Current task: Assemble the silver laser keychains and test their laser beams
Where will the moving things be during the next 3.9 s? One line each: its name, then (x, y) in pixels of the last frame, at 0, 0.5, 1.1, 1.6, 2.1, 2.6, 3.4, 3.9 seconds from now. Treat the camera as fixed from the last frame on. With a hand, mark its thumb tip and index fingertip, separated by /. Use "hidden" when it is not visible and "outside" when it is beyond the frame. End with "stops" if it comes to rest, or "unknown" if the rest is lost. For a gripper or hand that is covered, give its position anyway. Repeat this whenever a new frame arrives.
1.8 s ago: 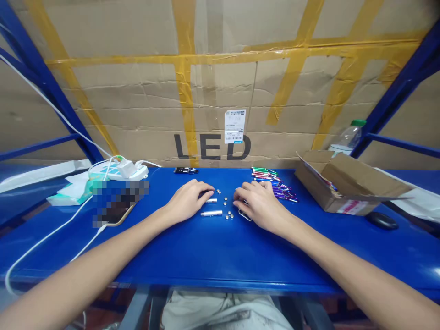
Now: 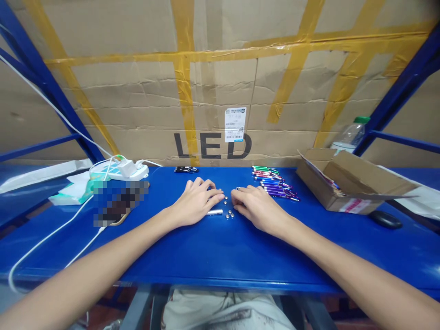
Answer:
silver laser pointer body: (214, 213) (214, 213) (214, 213) (214, 213) (214, 213) (214, 213) (211, 197) (212, 196)
left hand: (223, 196)/(224, 195) (223, 196)/(224, 193) (224, 196)/(224, 194) (223, 193)/(225, 195) (215, 188)/(219, 185) (214, 191)/(215, 196) (220, 198)/(219, 195) (220, 198)/(222, 194)
right hand: (238, 203)/(237, 207) (237, 203)/(237, 208) (237, 203)/(238, 208) (237, 204)/(237, 207) (238, 189)/(239, 195) (247, 182)/(245, 186) (229, 209)/(230, 210) (228, 217)/(230, 222)

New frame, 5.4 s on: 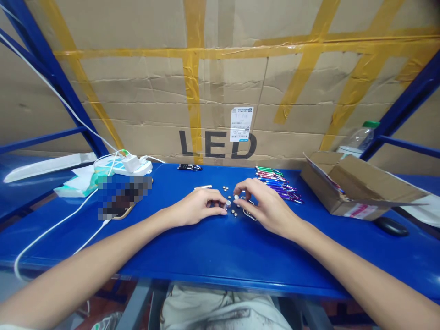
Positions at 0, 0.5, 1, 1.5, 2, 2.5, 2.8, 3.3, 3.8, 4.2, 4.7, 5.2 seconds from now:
silver laser pointer body: (218, 204) (219, 205) (220, 207) (220, 208) (220, 208) (220, 207) (220, 203) (219, 198) stops
button cell battery: (236, 197) (229, 202) (229, 205) (230, 207) hidden hidden hidden hidden hidden hidden hidden hidden
left hand: (227, 214)/(228, 209) (229, 214)/(230, 214) (233, 217)/(229, 217) (233, 218)/(229, 217) (234, 218)/(230, 217) (233, 216)/(230, 216) (230, 208)/(235, 205) (227, 200)/(235, 196) stops
right hand: (238, 200)/(236, 198) (234, 206)/(234, 206) (233, 207)/(233, 209) (232, 210)/(239, 211) (232, 212)/(235, 212) (233, 211)/(233, 213) (237, 206)/(234, 203) (236, 212)/(240, 216) (239, 225)/(240, 225) (233, 219)/(239, 222) (234, 216)/(237, 221) (231, 221)/(233, 223)

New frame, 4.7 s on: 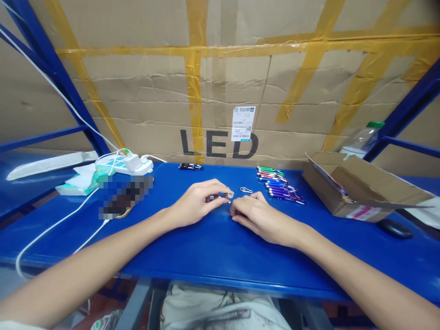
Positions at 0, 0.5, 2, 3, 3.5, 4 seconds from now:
right hand: (234, 216)/(237, 221) (232, 220)/(233, 223) (238, 201)/(234, 202) (238, 199)/(234, 199) (244, 194)/(239, 196) (236, 211)/(236, 215)

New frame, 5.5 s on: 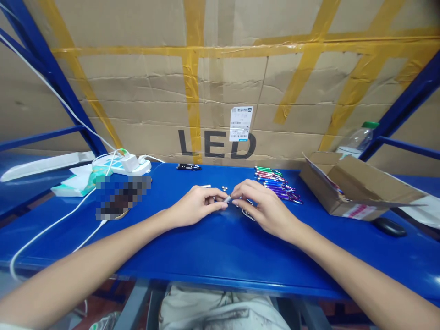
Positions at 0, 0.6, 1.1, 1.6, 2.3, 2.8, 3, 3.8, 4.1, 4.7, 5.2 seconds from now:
silver laser pointer body: (219, 199) (200, 176) (196, 174) (214, 192) (218, 197) (218, 197) (220, 200) (220, 205) (220, 204) (225, 208) (225, 207)
silver end cap with ring: hidden hidden hidden hidden (232, 197) (231, 199) (231, 200) (230, 207) (230, 206) (235, 211) (235, 207)
left hand: (228, 206)/(230, 202) (212, 175)/(208, 167) (209, 171)/(201, 166) (224, 195)/(227, 186) (226, 201)/(230, 197) (229, 195)/(228, 204) (231, 194)/(226, 208) (234, 202)/(225, 213) (228, 203)/(227, 209) (231, 211)/(231, 214) (229, 212)/(226, 212)
right hand: (236, 200)/(233, 204) (241, 193)/(238, 194) (242, 203)/(245, 206) (241, 193)/(236, 191) (237, 197)/(234, 199) (238, 198)/(236, 201) (236, 201)/(233, 204) (233, 209)/(230, 212) (230, 207)/(234, 210) (234, 216)/(238, 215) (233, 213)/(237, 211)

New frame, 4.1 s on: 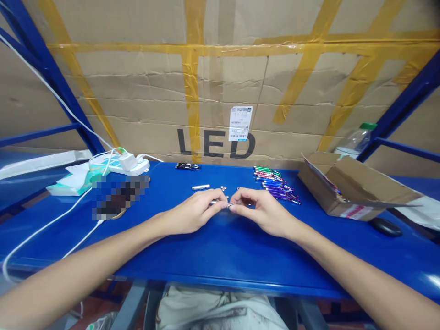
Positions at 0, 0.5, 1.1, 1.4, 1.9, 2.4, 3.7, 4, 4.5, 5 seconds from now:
silver laser pointer body: (219, 204) (225, 208) (225, 207) (222, 200) (220, 203) (222, 200) (218, 195) (218, 195) (219, 196) (216, 191)
silver carabiner clip: (247, 214) (247, 214) (247, 214) (247, 214) hidden hidden (245, 220) (241, 219) (233, 217) (237, 204)
silver end cap with ring: (230, 206) (235, 211) (234, 207) (233, 201) (231, 204) (233, 201) (229, 194) (230, 194) (230, 195) (228, 188)
left hand: (228, 203)/(226, 209) (230, 211)/(230, 214) (229, 212)/(225, 212) (226, 205)/(225, 203) (228, 204)/(224, 206) (227, 205)/(226, 204) (223, 197)/(223, 195) (223, 198)/(223, 195) (222, 198)/(223, 195) (222, 193)/(222, 191)
right hand: (229, 207)/(233, 210) (234, 216)/(237, 215) (233, 213)/(237, 211) (229, 202)/(234, 204) (233, 203)/(233, 212) (230, 200)/(235, 210) (235, 210)/(242, 213) (233, 222)/(238, 224) (233, 208)/(227, 211) (235, 194)/(234, 199)

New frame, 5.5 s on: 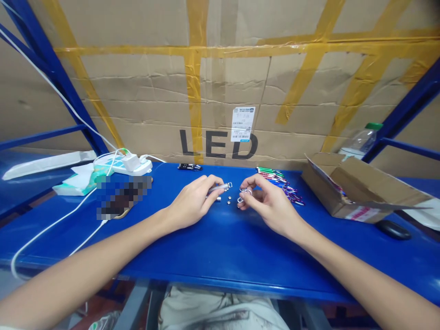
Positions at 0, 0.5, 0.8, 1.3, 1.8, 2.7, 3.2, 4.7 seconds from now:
silver laser pointer body: (217, 189) (219, 190) (219, 189) (219, 190) (219, 190) (220, 190) (220, 190) (225, 200)
silver carabiner clip: (245, 194) (239, 199) (236, 201) (233, 215) (235, 209) (236, 211) (234, 213) (237, 198)
silver end cap with ring: (229, 185) (230, 185) (231, 185) (230, 186) (231, 187) (231, 187) (232, 187) (235, 201)
left hand: (224, 190)/(224, 188) (224, 190)/(225, 188) (223, 191)/(225, 188) (223, 191)/(224, 188) (224, 192)/(224, 189) (224, 193)/(224, 189) (224, 193)/(225, 190) (229, 204)/(232, 201)
right hand: (239, 193)/(244, 191) (240, 197)/(230, 196) (241, 198)/(226, 198) (236, 215)/(229, 217) (238, 212)/(231, 214) (236, 209)/(243, 221) (235, 212)/(240, 219) (240, 201)/(232, 199)

